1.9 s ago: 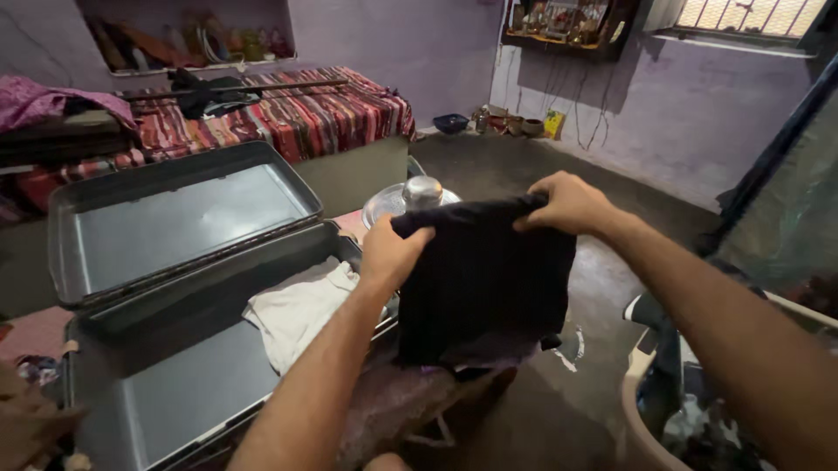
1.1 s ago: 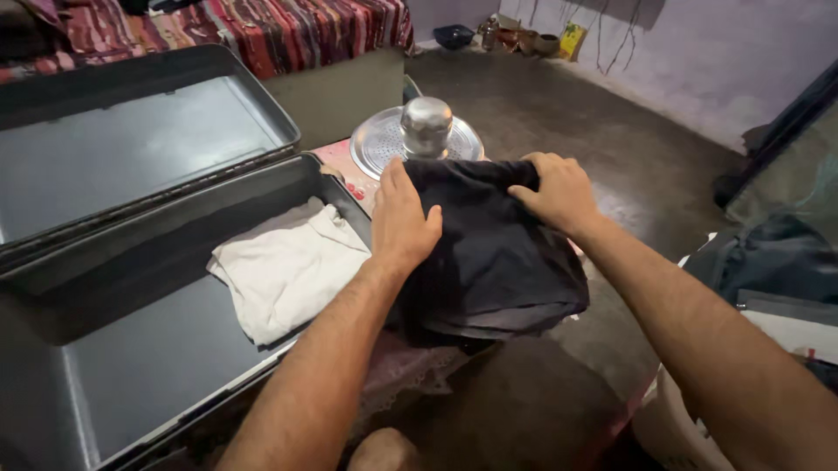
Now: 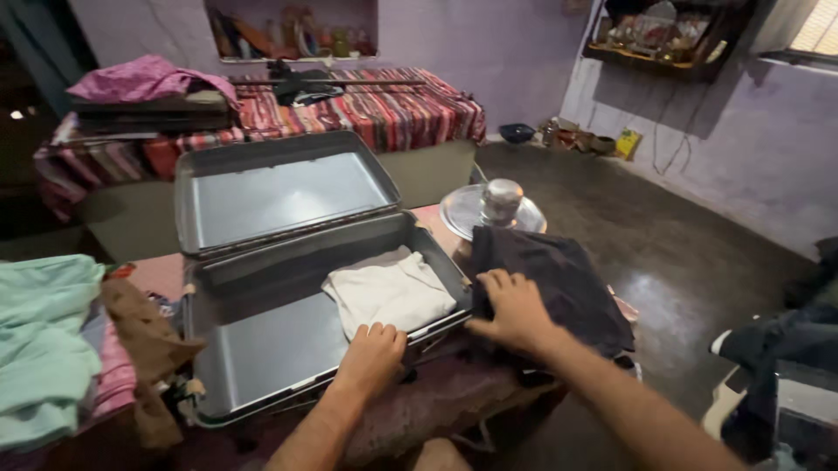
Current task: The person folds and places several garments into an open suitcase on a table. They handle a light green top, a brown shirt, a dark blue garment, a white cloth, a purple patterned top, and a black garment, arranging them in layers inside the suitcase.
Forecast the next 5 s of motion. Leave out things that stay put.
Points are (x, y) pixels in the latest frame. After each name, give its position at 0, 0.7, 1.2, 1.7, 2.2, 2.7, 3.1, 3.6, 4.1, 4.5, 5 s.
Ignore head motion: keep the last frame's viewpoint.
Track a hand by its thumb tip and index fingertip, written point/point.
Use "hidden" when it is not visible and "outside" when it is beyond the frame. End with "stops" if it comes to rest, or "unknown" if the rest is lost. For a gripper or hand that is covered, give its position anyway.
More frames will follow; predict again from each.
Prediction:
white cloth: (389, 293) (389, 293) (389, 293) (389, 293) (389, 293) (389, 293) (389, 293) (389, 293) (384, 296) (368, 272) (337, 280)
left hand: (401, 360)/(396, 343) (374, 376)/(372, 354) (317, 338)/(299, 350) (309, 349)/(292, 358) (308, 352)/(291, 360) (309, 352)/(293, 365) (308, 351)/(292, 365) (308, 351)/(291, 366) (304, 350)/(288, 366) (305, 352)/(287, 368) (324, 336)/(238, 289)
right hand: (473, 326)/(482, 277) (485, 346)/(484, 297) (443, 293)/(450, 281) (338, 347)/(357, 324) (350, 366)/(356, 330) (361, 340)/(362, 339) (353, 357)/(359, 341) (357, 339)/(360, 331) (364, 317)/(365, 302) (381, 242)/(376, 231) (348, 228)/(345, 217)

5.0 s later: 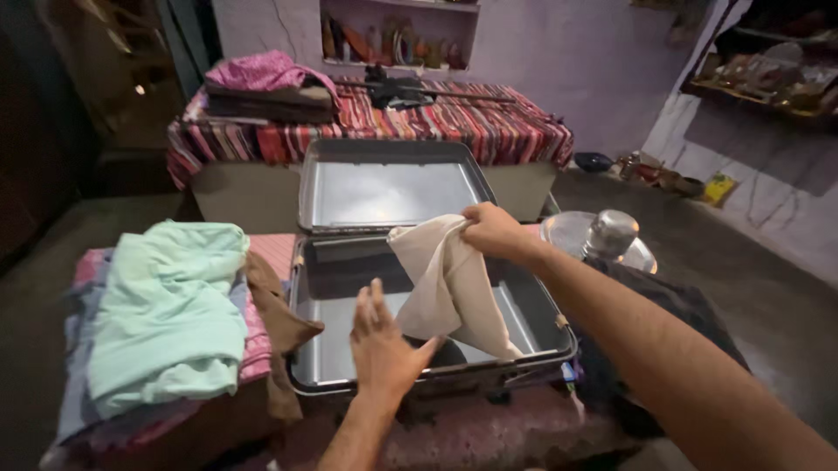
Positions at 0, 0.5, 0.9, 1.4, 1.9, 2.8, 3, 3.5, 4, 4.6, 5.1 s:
white cloth: (448, 281) (450, 288) (450, 277) (475, 252) (611, 272) (683, 331) (680, 332) (632, 326) stops
left hand: (440, 335)/(373, 274) (381, 276)/(373, 222) (398, 269)/(397, 255) (442, 222)/(430, 206) (594, 229)/(573, 215) (660, 267)/(628, 243) (645, 274)/(619, 236) (568, 293)/(554, 292) (452, 261)/(434, 257) (270, 296)/(231, 282) (221, 321)/(170, 288)
right hand: (468, 233)/(462, 220) (469, 231)/(451, 221) (494, 224)/(472, 215) (551, 212)/(528, 196) (710, 223)/(684, 203) (750, 289)/(739, 280) (738, 289)/(739, 277) (647, 269)/(650, 255) (520, 255)/(519, 241) (373, 346)/(376, 325) (246, 348)/(255, 309)

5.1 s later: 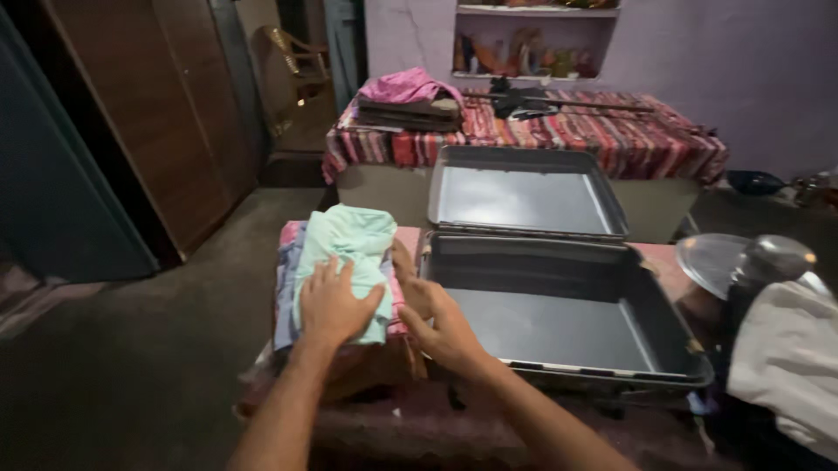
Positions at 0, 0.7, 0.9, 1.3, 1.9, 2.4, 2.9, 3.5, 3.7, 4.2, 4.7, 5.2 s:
light green top: (347, 259) (347, 259) (347, 259) (347, 259) (347, 259) (347, 259) (325, 260) (337, 254) (335, 241) (390, 213) (506, 230) (535, 288)
left hand: (380, 289)/(347, 258) (356, 299)/(350, 269) (354, 299)/(350, 274) (351, 303)/(350, 273) (353, 298)/(352, 268) (367, 296)/(334, 265) (365, 296)/(329, 265) (362, 291)/(289, 232) (345, 253)/(315, 221) (364, 188)/(361, 165) (491, 197)/(500, 212) (512, 264)/(516, 271)
right hand: (403, 310)/(410, 282) (339, 299)/(341, 281) (342, 300)/(345, 282) (342, 304)/(344, 284) (342, 301)/(345, 280) (353, 239)/(376, 213) (342, 245)/(354, 232) (348, 186)/(348, 187) (337, 172)/(335, 170) (469, 122)/(450, 139) (543, 244)/(528, 244) (591, 264)/(569, 272)

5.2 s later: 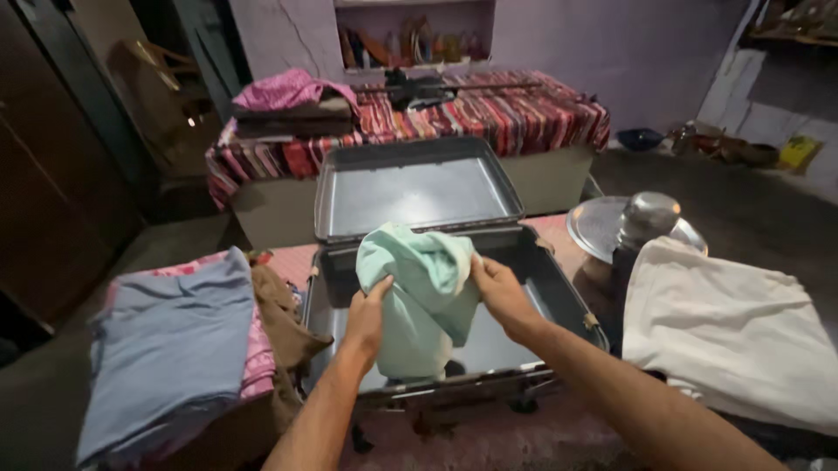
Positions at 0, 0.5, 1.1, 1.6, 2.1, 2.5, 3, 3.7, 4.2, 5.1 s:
light green top: (419, 296) (453, 324) (446, 340) (445, 343) (444, 350) (449, 361) (465, 356) (453, 362) (444, 344) (437, 296)
left hand: (386, 276)/(398, 281) (396, 335)/(391, 342) (392, 342)/(390, 350) (392, 349)/(390, 358) (399, 367)/(396, 374) (406, 382)/(402, 386) (428, 350)/(415, 322) (424, 319)/(418, 310) (404, 292)/(397, 284) (445, 230)/(435, 221)
right hand: (472, 258)/(454, 269) (505, 266)/(496, 290) (489, 317)/(503, 335) (489, 318)/(507, 334) (493, 335)/(510, 352) (500, 348)/(519, 366) (499, 336)/(516, 355) (497, 340)/(522, 365) (469, 304)/(473, 286) (469, 193)/(462, 200)

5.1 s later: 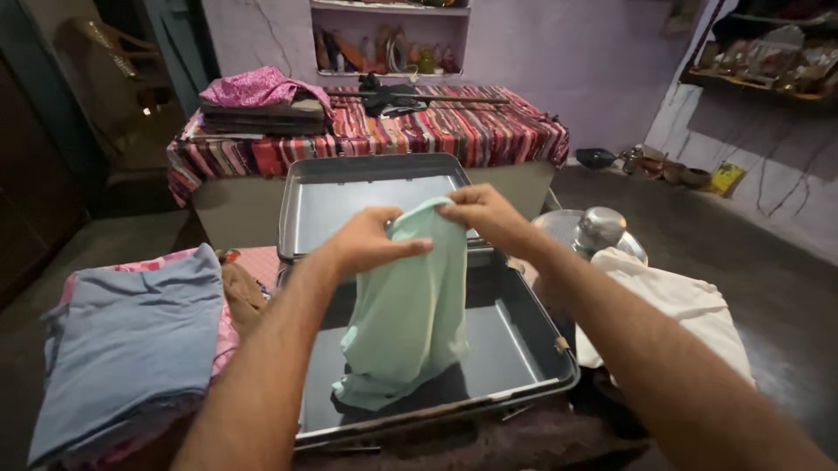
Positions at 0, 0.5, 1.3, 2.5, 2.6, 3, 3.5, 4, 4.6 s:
light green top: (409, 307) (389, 293) (401, 257) (475, 287) (474, 279) (453, 225) (445, 223) (425, 303) (423, 351)
left hand: (420, 246)/(410, 237) (402, 164)/(403, 156) (299, 145)/(292, 135) (333, 356)/(344, 335) (333, 335)/(340, 318) (245, 173)/(253, 151) (241, 145)/(233, 116) (250, 261)/(266, 248) (339, 344)/(350, 332)
right hand: (442, 212)/(435, 218) (439, 309)/(431, 299) (563, 191)/(555, 183) (631, 128)/(625, 142) (650, 113)/(644, 129) (719, 68)/(706, 84) (692, 112)/(682, 122) (600, 213)/(598, 218) (518, 284)/(506, 274)

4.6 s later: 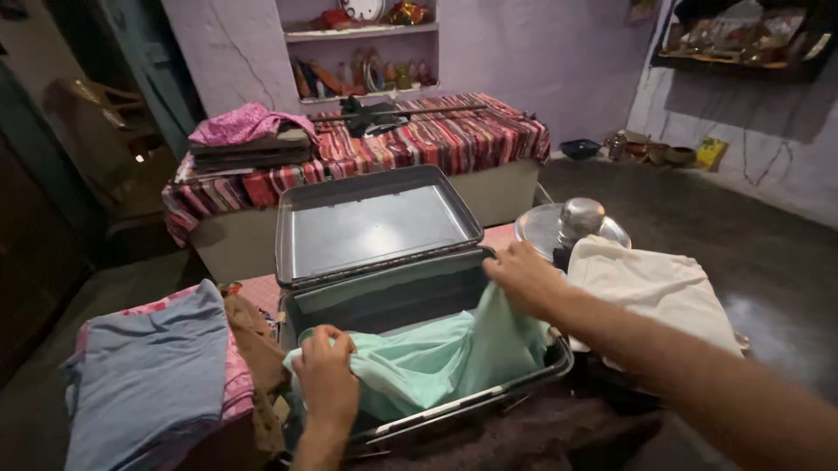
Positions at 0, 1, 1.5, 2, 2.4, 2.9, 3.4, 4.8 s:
light green top: (426, 360) (400, 348) (410, 348) (404, 347) (401, 344) (404, 349) (399, 343) (398, 341)
left hand: (344, 362)/(353, 350) (351, 311)/(347, 296) (365, 307)/(358, 305) (366, 325)/(364, 295) (379, 310)/(378, 305) (375, 326)/(361, 300) (369, 312)/(365, 304) (367, 314)/(359, 304)
right hand: (510, 284)/(498, 276) (420, 294)/(421, 280) (429, 291)/(435, 291) (419, 306)/(412, 299) (415, 298)/(407, 295) (406, 315)/(411, 312) (412, 293)/(403, 305) (392, 312)/(387, 310)

